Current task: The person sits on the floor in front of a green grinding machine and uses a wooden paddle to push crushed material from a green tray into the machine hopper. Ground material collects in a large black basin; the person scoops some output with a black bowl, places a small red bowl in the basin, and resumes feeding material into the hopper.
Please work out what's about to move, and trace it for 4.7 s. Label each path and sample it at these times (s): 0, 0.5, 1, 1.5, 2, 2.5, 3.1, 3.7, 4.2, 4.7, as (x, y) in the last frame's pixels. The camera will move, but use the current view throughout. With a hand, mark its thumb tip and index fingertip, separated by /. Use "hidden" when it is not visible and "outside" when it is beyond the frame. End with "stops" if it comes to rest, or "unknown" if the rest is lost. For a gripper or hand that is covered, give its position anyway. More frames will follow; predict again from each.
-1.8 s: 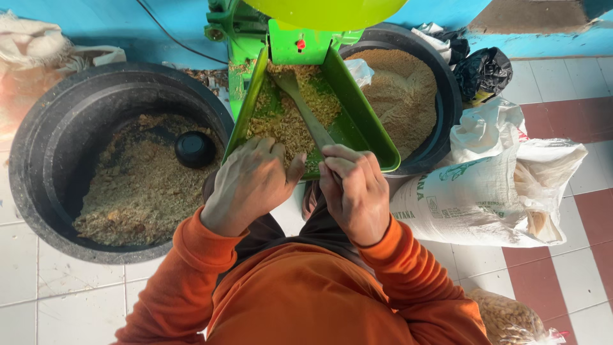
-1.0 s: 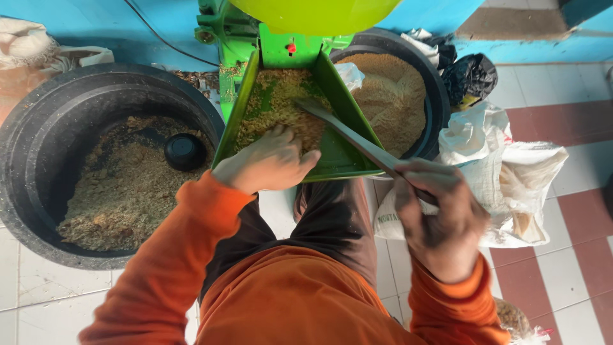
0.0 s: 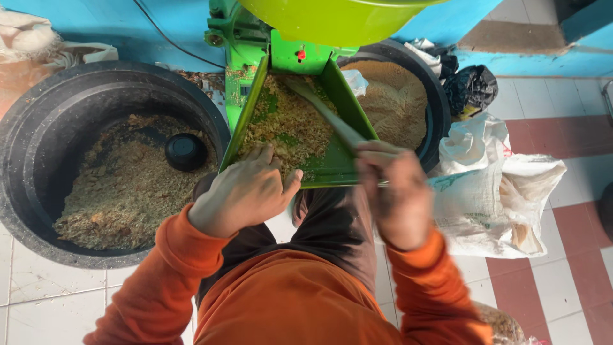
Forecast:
wooden paddle: (340, 126) (367, 145) (334, 125) (316, 124) (355, 131) (394, 162) (350, 130) (395, 154) (359, 156) (320, 140)
left hand: (299, 174)/(273, 166) (314, 160)/(288, 143) (304, 159)/(274, 164) (303, 158)/(276, 155) (294, 171)/(293, 160) (291, 123)/(287, 124) (260, 155)/(254, 162) (281, 148)/(281, 143) (276, 144)/(274, 143) (266, 144)/(268, 138)
right hand: (363, 163)/(372, 158) (402, 192)/(411, 181) (348, 163)/(354, 157) (326, 172)/(331, 166) (414, 187)/(417, 176) (450, 203)/(455, 193) (375, 162)/(381, 154) (455, 189)/(472, 188) (405, 197)/(415, 189) (332, 175)/(341, 172)

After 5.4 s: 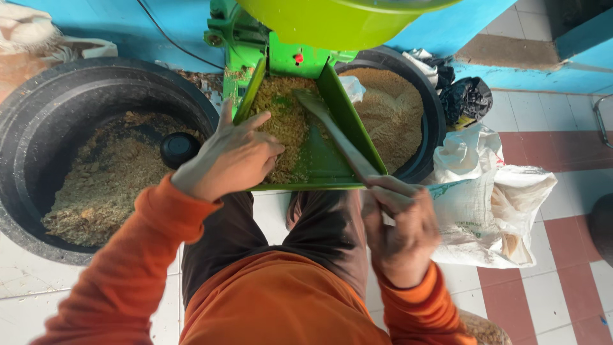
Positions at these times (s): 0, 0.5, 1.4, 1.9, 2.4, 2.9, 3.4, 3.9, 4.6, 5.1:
wooden paddle: (343, 143) (345, 149) (307, 136) (306, 136) (369, 154) (365, 155) (342, 129) (314, 137) (360, 160) (377, 140)
left hand: (270, 158)/(276, 150) (252, 127)/(260, 110) (231, 161)/(221, 170) (234, 158)/(222, 169) (262, 124)/(248, 125) (273, 104)/(267, 102) (252, 130)/(259, 123) (258, 145)/(262, 135) (230, 172)/(224, 172) (245, 99)/(255, 87)
right hand: (370, 188)/(378, 187) (388, 198)/(402, 194) (320, 175)/(327, 174) (315, 167)/(320, 166) (406, 200)/(424, 201) (389, 194)/(417, 185) (350, 159)/(359, 154) (326, 175)/(332, 170) (405, 212)/(418, 204) (474, 199)/(479, 194)

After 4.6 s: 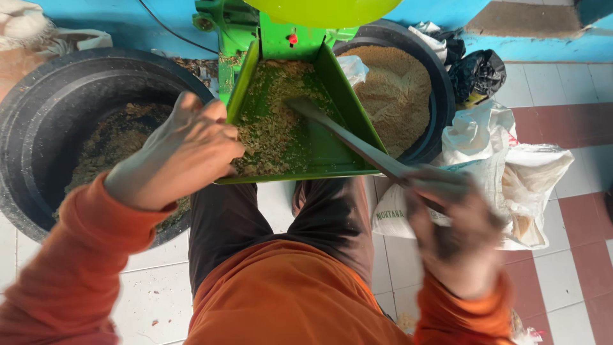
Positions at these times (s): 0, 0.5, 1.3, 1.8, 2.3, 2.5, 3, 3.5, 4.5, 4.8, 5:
wooden paddle: (360, 147) (378, 124) (265, 36) (231, 35) (176, 49) (167, 44) (159, 46) (160, 61) (315, 112) (326, 124) (309, 115)
left hand: (229, 163)/(223, 163) (240, 87)/(249, 73) (279, 78)/(269, 78) (254, 78)/(247, 72) (236, 90)/(235, 84) (232, 82)/(231, 74) (230, 83)/(227, 79) (245, 100)/(243, 91) (302, 115)/(299, 109) (295, 130)/(293, 105) (273, 131)/(274, 127)
right hand: (409, 199)/(422, 191) (482, 184)/(488, 178) (328, 154)/(300, 136) (270, 128)/(254, 111) (297, 136)/(259, 141) (291, 162)/(265, 152) (263, 102)/(257, 85) (287, 123)/(280, 98) (335, 158)/(354, 96) (356, 159)/(378, 147) (330, 161)/(352, 156)

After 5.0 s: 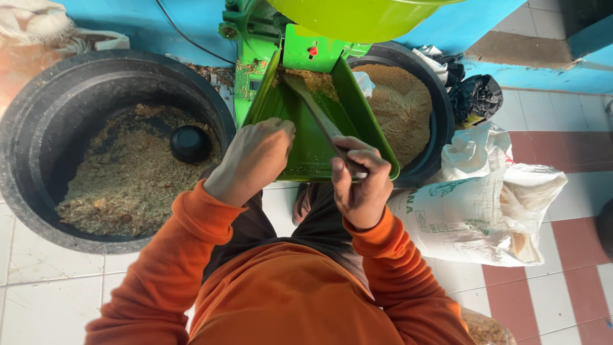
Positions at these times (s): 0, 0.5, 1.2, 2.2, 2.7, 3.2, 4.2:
wooden paddle: (324, 122) (332, 139) (350, 143) (342, 124) (341, 120) (354, 137) (345, 135)
left hand: (286, 136)/(286, 132) (284, 147)/(283, 149) (291, 149)/(292, 138) (292, 153)/(293, 134) stops
right hand: (341, 167)/(363, 163) (351, 184)/(370, 178) (380, 196)/(399, 189) (352, 170)/(363, 163) (351, 161)/(361, 155) (371, 180)/(386, 174) (369, 180)/(381, 174)

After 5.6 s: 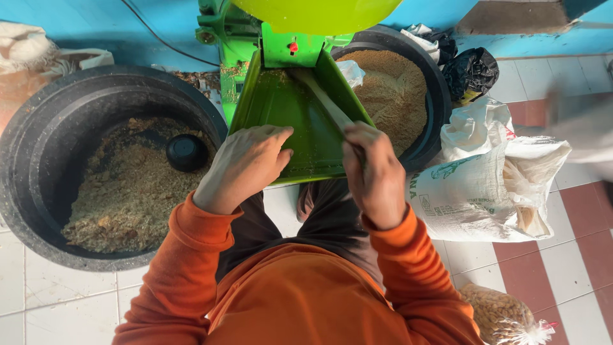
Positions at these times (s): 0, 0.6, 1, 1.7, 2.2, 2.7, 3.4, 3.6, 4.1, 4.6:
wooden paddle: (331, 109) (329, 115) (333, 111) (343, 115) (322, 103) (321, 107) (310, 117) (302, 122) (312, 110) (352, 122)
right hand: (350, 148)/(355, 140) (354, 159)/(361, 153) (352, 149)/(358, 141) (375, 154)/(385, 150) (333, 142)/(337, 134) (331, 142)/(333, 132) (325, 161)/(331, 154) (317, 171)/(322, 163) (320, 151)/(325, 138) (380, 163)/(385, 152)

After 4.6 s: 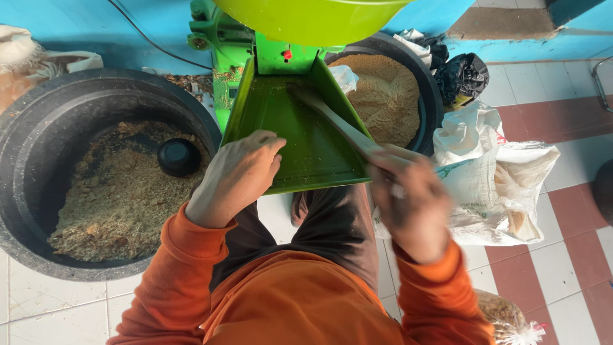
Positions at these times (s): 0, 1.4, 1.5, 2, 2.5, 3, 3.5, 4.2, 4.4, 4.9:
wooden paddle: (348, 130) (309, 118) (305, 118) (305, 119) (330, 121) (365, 123) (379, 123) (353, 90) (325, 73) (369, 61)
left hand: (276, 159)/(278, 147) (280, 157)/(279, 145) (281, 156)/(278, 143) (281, 158)/(279, 140) (281, 158)/(279, 137) (256, 141)/(260, 123) (222, 118)/(203, 101) (230, 116)/(216, 101) (196, 133)/(173, 115) (38, 245)/(20, 251)
right hand: (376, 171)/(381, 161) (314, 159)/(312, 142) (313, 157)/(311, 141) (318, 152)/(310, 131) (353, 157)/(352, 144) (423, 146)/(435, 140) (455, 137)/(465, 134) (459, 108)/(462, 107) (412, 107)/(417, 94) (274, 196)/(271, 189)

